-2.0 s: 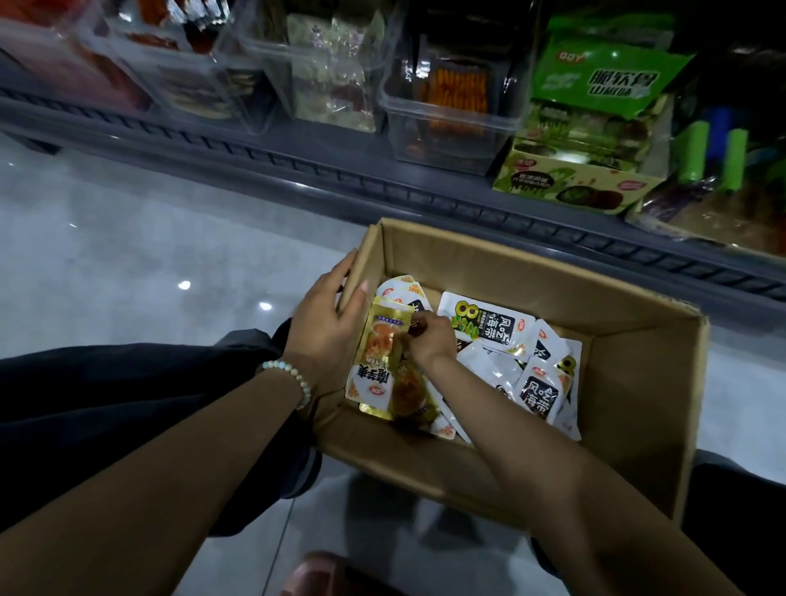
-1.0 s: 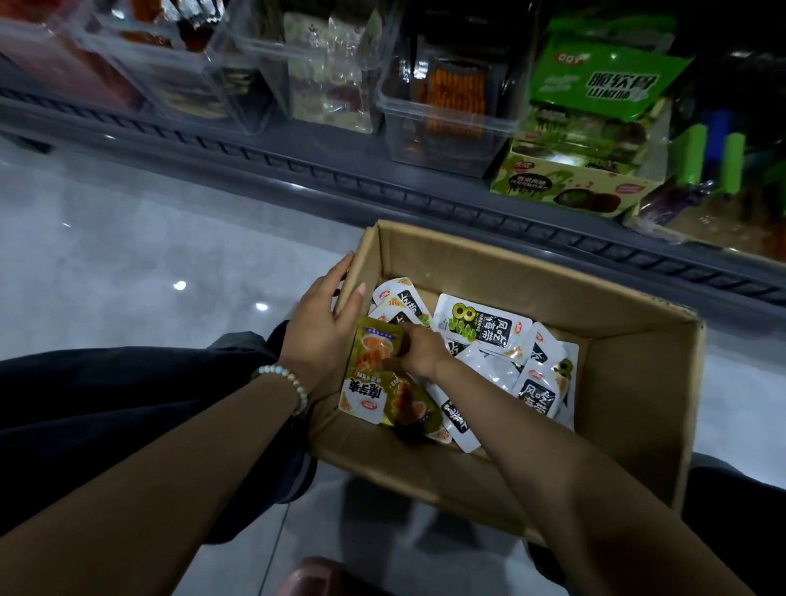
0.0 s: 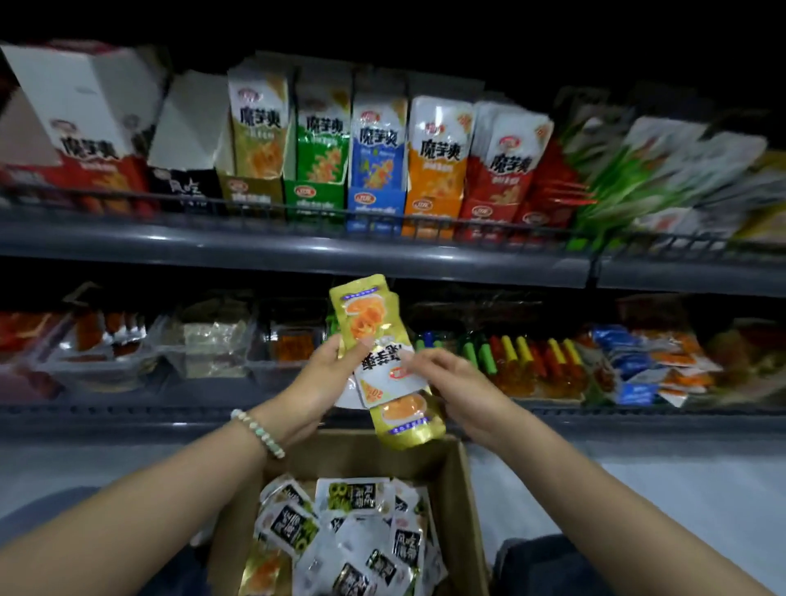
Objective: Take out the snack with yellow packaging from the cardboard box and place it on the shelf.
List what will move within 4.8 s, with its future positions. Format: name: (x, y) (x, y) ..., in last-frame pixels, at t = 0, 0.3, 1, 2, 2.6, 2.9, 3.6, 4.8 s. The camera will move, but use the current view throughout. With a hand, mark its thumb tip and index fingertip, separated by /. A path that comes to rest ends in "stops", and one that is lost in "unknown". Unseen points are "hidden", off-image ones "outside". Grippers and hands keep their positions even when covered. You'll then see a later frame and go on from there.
bunch of yellow snack packets: (382, 359) (346, 334) (374, 391) (371, 368) (374, 352) (366, 352) (351, 349) (277, 93)
left hand: (370, 335)/(380, 335) (326, 317)/(335, 309) (363, 377)/(374, 361) (345, 351)/(352, 346) (315, 330)/(336, 331) (349, 330)/(330, 325) (343, 348)/(344, 330) (192, 122)/(190, 87)
right hand: (399, 356)/(399, 363) (389, 370)/(386, 369) (410, 328)/(418, 339) (379, 367)/(368, 361) (396, 343)/(386, 340) (371, 343)/(358, 335) (358, 335)/(347, 318) (265, 87)/outside

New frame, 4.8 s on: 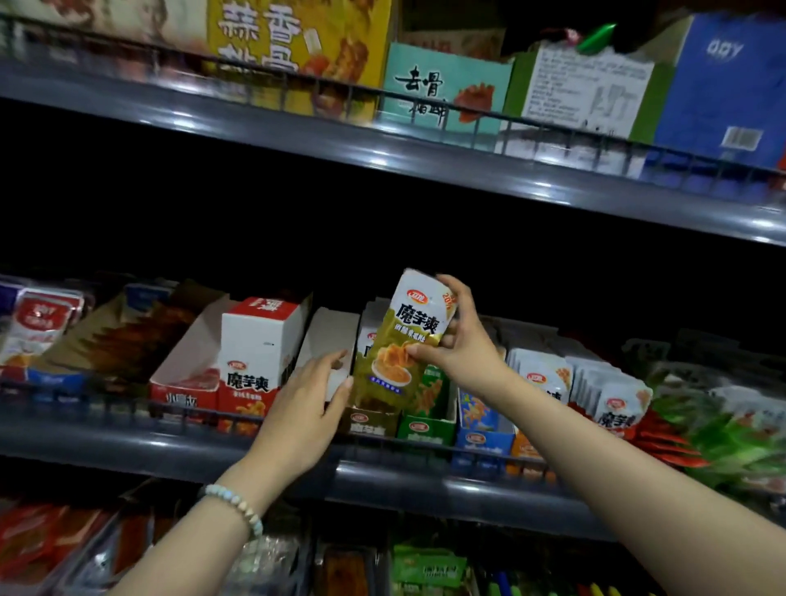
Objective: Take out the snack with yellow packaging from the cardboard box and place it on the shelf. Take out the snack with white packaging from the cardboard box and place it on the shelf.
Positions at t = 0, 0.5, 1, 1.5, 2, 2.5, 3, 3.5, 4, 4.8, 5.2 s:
bunch of yellow snack packets: (405, 340) (379, 363) stops
left hand: (353, 376)/(349, 343) (355, 399)/(356, 363) (360, 411)/(361, 372) (442, 554)/(428, 493) outside outside outside outside outside outside outside
right hand: (412, 348)/(434, 280) (377, 370)/(392, 311) (389, 367)/(406, 309) (485, 515)/(490, 442) outside outside outside outside outside outside outside

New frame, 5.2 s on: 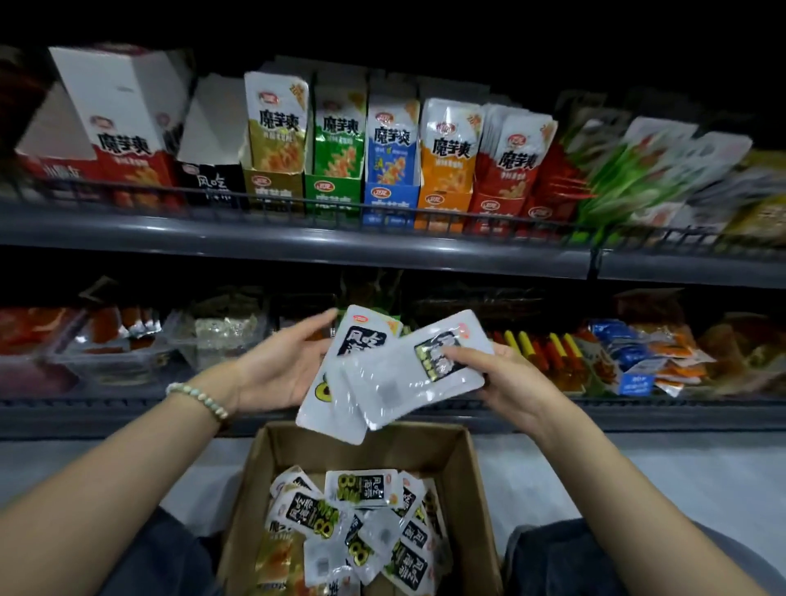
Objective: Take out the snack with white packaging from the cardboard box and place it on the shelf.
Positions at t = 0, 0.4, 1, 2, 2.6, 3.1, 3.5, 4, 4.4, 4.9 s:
bunch of white seaweed snack packets: (391, 372) (389, 355) (365, 351) (389, 346) (340, 248) (226, 74) (237, 32) (229, 57) (241, 101) (238, 119)
left hand: (348, 313)/(379, 348) (393, 354)/(402, 350) (379, 324)/(390, 335) (384, 341)/(390, 327) (326, 247)/(338, 236) (184, 60)/(195, 43) (199, 118)/(58, 60) (207, 165)/(79, 56) (203, 165)/(81, 53) (203, 156)/(79, 54)
right hand: (440, 353)/(436, 347) (401, 337)/(396, 331) (392, 328)/(380, 313) (395, 330)/(397, 313) (336, 211)/(346, 158) (236, 83)/outside (218, 33)/outside (226, 62)/outside (238, 96)/(228, 29) (223, 78)/(223, 45)

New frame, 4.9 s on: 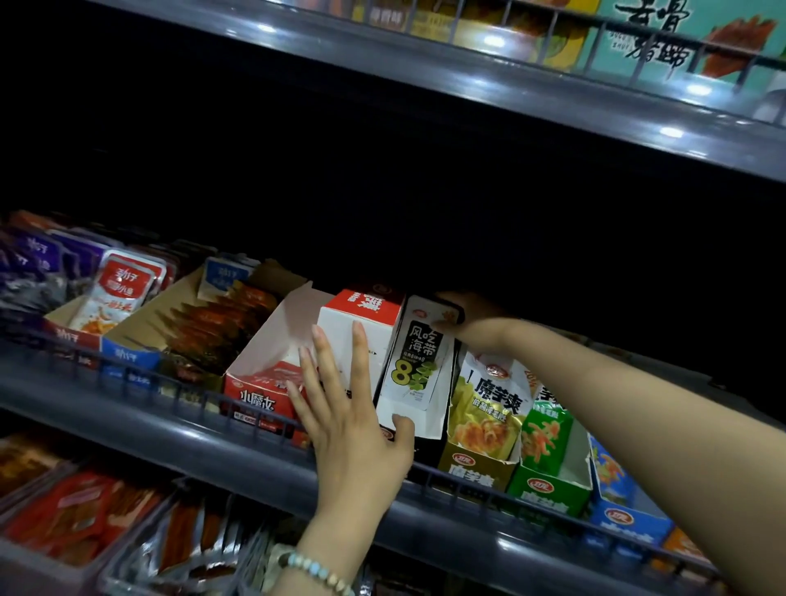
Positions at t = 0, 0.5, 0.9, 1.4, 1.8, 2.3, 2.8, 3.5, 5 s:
left hand: (405, 413)/(352, 323) (495, 500)/(445, 389) outside outside outside outside outside outside outside
right hand: (428, 320)/(431, 288) (530, 410)/(522, 335) outside outside outside outside outside outside outside

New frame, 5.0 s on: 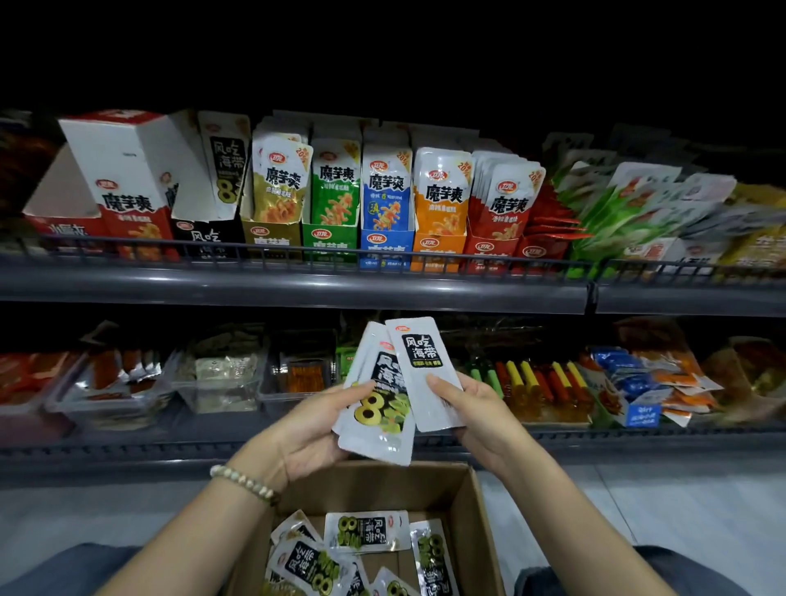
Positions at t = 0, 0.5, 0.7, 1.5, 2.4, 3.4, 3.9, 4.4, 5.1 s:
bunch of white seaweed snack packets: (395, 388) (376, 383) (386, 379) (397, 376) (325, 282) (226, 101) (228, 143) (231, 174) (226, 167)
left hand: (378, 388)/(394, 384) (365, 367)/(390, 370) (388, 383)/(390, 368) (386, 381)/(389, 355) (303, 297)/(314, 268) (202, 201)/(96, 133) (199, 216)/(99, 133) (194, 199)/(99, 132) (335, 384)/(316, 336)
right hand: (425, 376)/(417, 366) (390, 377)/(374, 362) (399, 374)/(415, 350) (393, 370)/(398, 348) (327, 283)/(322, 197) (227, 109)/(230, 40) (230, 147)/(215, 68) (223, 144)/(221, 89) (364, 348)/(369, 283)

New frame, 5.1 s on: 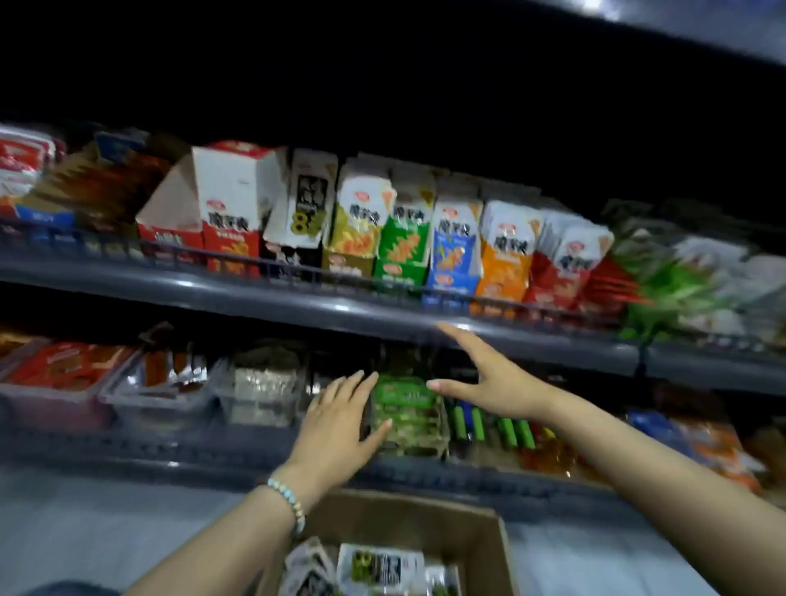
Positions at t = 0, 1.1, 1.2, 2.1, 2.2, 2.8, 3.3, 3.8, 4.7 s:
bunch of white seaweed snack packets: (328, 592) (328, 592) (329, 589) (342, 582) (353, 577) (452, 472) (468, 409) (481, 418) (456, 403)
left hand: (392, 412)/(375, 361) (320, 544)/(293, 486) (317, 538)/(288, 482) (317, 528)/(284, 482) (316, 520)/(281, 485) (427, 456)/(434, 463) (438, 406)/(437, 389) (432, 399)/(446, 404) (439, 403)/(447, 387)
right hand: (428, 380)/(434, 318) outside outside (344, 591)/(347, 588) (356, 580)/(361, 575) (451, 454)/(438, 452) (506, 398)/(494, 389) (494, 402)/(485, 395) (441, 409)/(479, 358)

